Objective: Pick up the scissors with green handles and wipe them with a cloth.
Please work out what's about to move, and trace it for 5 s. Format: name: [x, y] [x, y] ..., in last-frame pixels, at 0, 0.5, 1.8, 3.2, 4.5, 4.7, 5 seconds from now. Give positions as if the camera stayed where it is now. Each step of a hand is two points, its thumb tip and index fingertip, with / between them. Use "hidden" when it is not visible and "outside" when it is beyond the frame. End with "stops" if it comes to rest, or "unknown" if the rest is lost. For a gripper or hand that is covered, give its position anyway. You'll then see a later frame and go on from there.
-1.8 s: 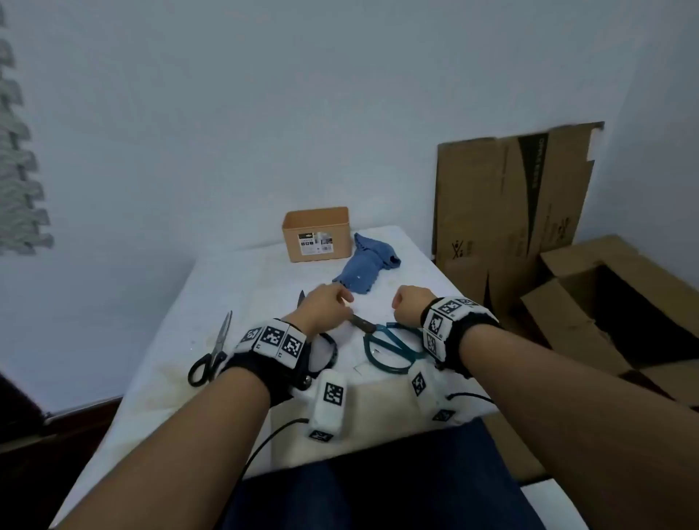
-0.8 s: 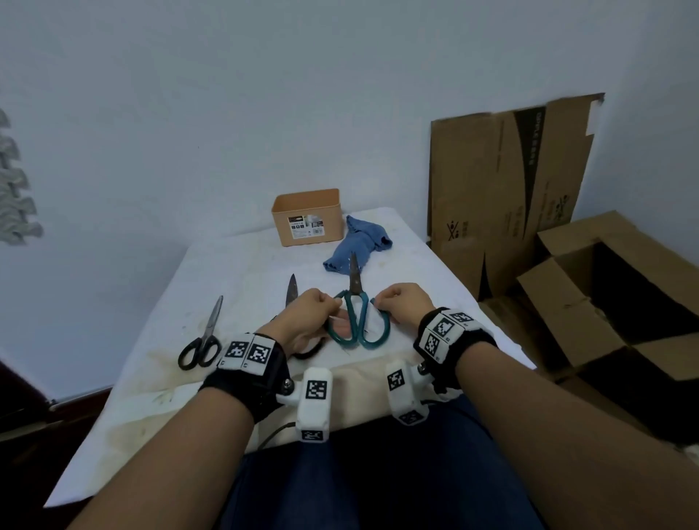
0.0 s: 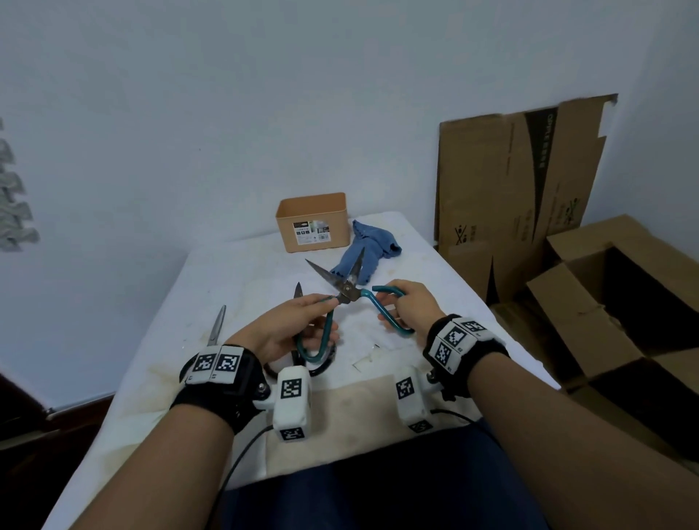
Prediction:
green-handled scissors: [348, 297] [309, 278] [288, 254] [315, 283] [330, 326] stops
blue cloth: [369, 250] [369, 250] [360, 247] [377, 273] [373, 305] stops
left hand: [336, 300]/[341, 304] [302, 268]/[312, 285] [279, 243]/[290, 261] [307, 273]/[320, 288] [330, 316]/[333, 335] [331, 317]/[331, 338] [338, 322]/[321, 342]
right hand: [400, 304]/[377, 300] [355, 263]/[351, 278] [376, 208]/[378, 214] [377, 218]/[376, 220] [347, 295]/[350, 293] [335, 304]/[338, 306] [332, 302]/[345, 305]

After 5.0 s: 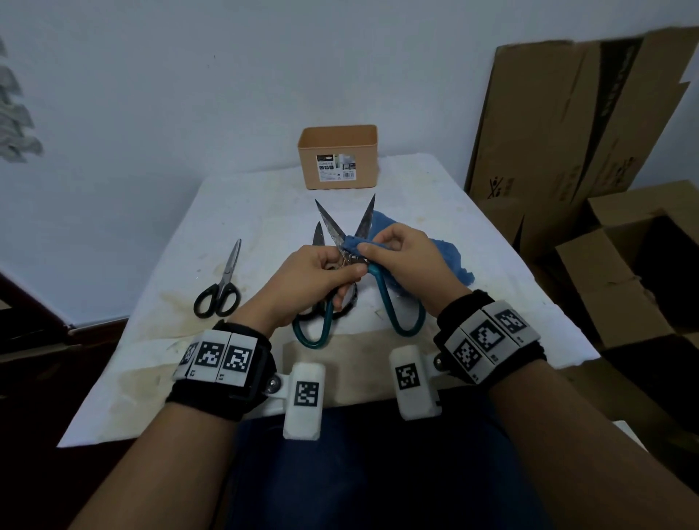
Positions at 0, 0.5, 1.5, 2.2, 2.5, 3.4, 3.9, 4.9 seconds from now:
blue cloth: [408, 250] [412, 253] [407, 261] [403, 264] [397, 267] [388, 252] [396, 269] [389, 255]
right hand: [360, 243]/[374, 248] [365, 237]/[378, 252] [382, 228]/[383, 248] [360, 233]/[370, 248] [366, 230]/[376, 248] [396, 209]/[389, 237] [360, 231]/[373, 244] [394, 204]/[393, 230]

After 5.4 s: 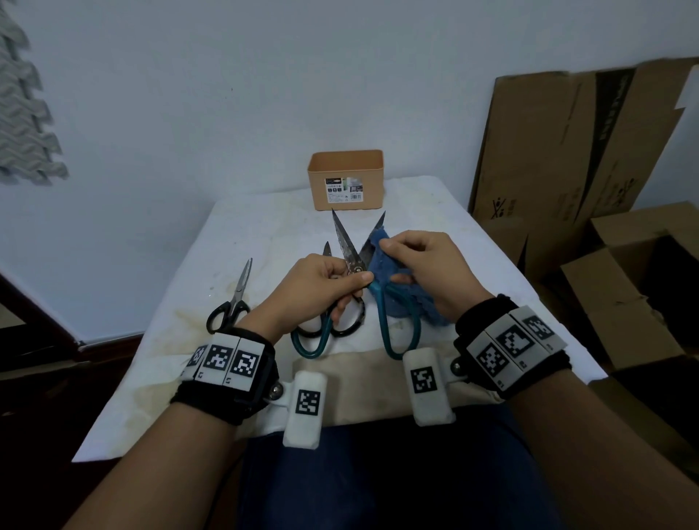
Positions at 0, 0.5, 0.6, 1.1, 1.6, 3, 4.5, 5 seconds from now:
left hand: [373, 271]/[353, 297] [379, 270]/[357, 289] [379, 269]/[358, 287] [379, 274]/[357, 294] [368, 274]/[339, 300] [379, 281]/[349, 297] [376, 279]/[348, 295] [375, 285]/[339, 300]
right hand: [382, 241]/[379, 252] [372, 251]/[378, 260] [373, 248]/[379, 255] [378, 246]/[387, 256] [406, 235]/[396, 228] [382, 233]/[391, 247] [373, 241]/[386, 251] [392, 230]/[398, 241]

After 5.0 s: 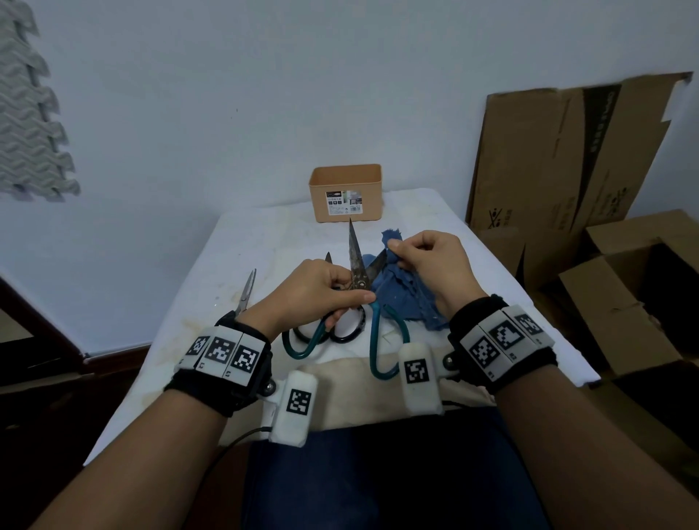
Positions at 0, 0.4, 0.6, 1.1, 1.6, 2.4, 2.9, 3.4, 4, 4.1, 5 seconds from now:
green-handled scissors: [359, 287] [340, 285] [334, 275] [335, 259] [352, 257] [353, 227] [321, 226] [325, 236] [324, 248] [324, 248] [330, 242]
blue cloth: [402, 286] [402, 283] [397, 287] [392, 296] [398, 284] [394, 272] [408, 268] [401, 272] [404, 289] [403, 288] [421, 274]
left hand: [375, 292]/[340, 306] [355, 286]/[331, 307] [348, 274]/[327, 299] [336, 259]/[344, 272] [334, 253]/[349, 262] [345, 224]/[354, 222] [314, 219]/[321, 220] [324, 223]/[328, 227] [322, 237]/[324, 240] [322, 237]/[325, 241] [330, 228]/[334, 237]
right hand: [390, 240]/[396, 250] [412, 227]/[415, 239] [398, 242]/[402, 252] [363, 266]/[367, 266] [391, 248]/[387, 255] [388, 230]/[387, 235] [417, 204]/[408, 221] [403, 230]/[388, 213] [432, 264]/[416, 261] [440, 266]/[419, 264] [428, 184]/[433, 200]

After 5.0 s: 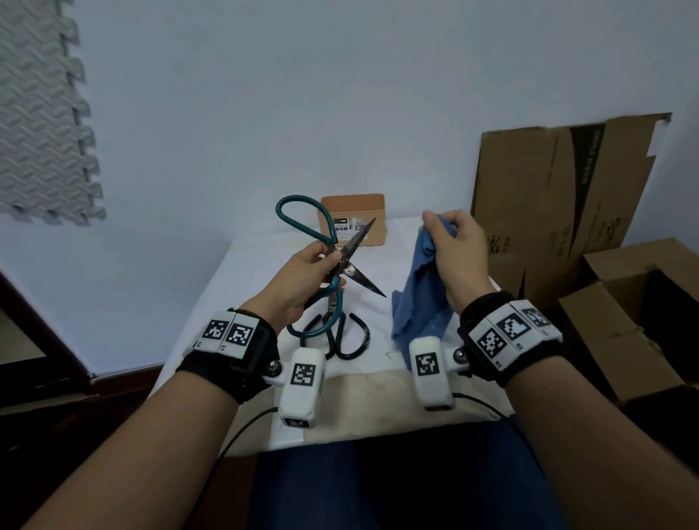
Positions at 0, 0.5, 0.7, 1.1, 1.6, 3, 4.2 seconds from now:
green-handled scissors: [337, 263] [354, 273] [361, 278] [358, 280] [366, 280] [359, 279] [368, 275]
blue cloth: [422, 293] [403, 319] [401, 325] [405, 331] [406, 322] stops
left hand: [338, 251]/[341, 259] [356, 264]/[359, 273] [364, 268]/[367, 275] [367, 283]/[366, 279] [378, 290]/[377, 282] [369, 285]/[368, 279] [378, 285]/[378, 276]
right hand: [427, 212]/[431, 226] [388, 270]/[372, 258] [388, 276]/[372, 264] [375, 279]/[367, 271] [378, 274]/[390, 274] [391, 258]/[403, 262] [374, 263]/[388, 270]

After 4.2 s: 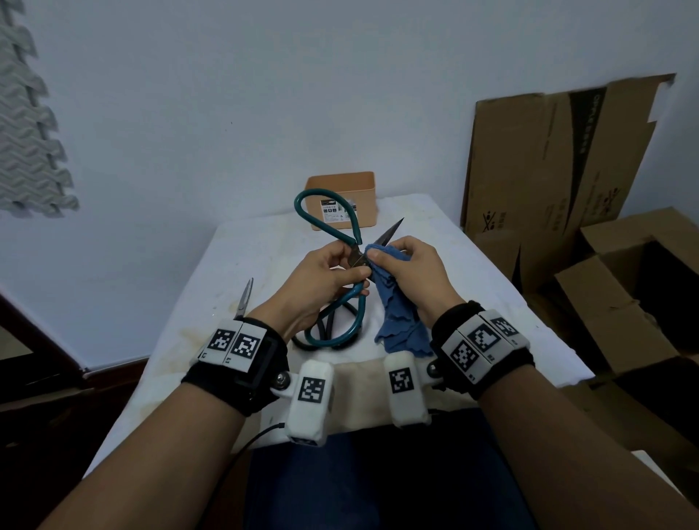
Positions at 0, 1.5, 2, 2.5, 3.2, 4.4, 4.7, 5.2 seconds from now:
green-handled scissors: [357, 260] [354, 259] [355, 264] [347, 264] [354, 268] [338, 270] [341, 271] [351, 267]
left hand: [367, 271]/[368, 261] [364, 267]/[365, 261] [364, 273]/[365, 267] [357, 270]/[358, 267] [367, 275]/[365, 271] [346, 274]/[351, 270] [347, 275]/[352, 270] [359, 274]/[362, 269]
right hand: [363, 247]/[378, 254] [367, 251]/[382, 255] [383, 239]/[393, 248] [385, 236]/[394, 241] [376, 243]/[389, 258] [397, 232]/[404, 243] [375, 254]/[377, 249] [361, 263]/[377, 261]

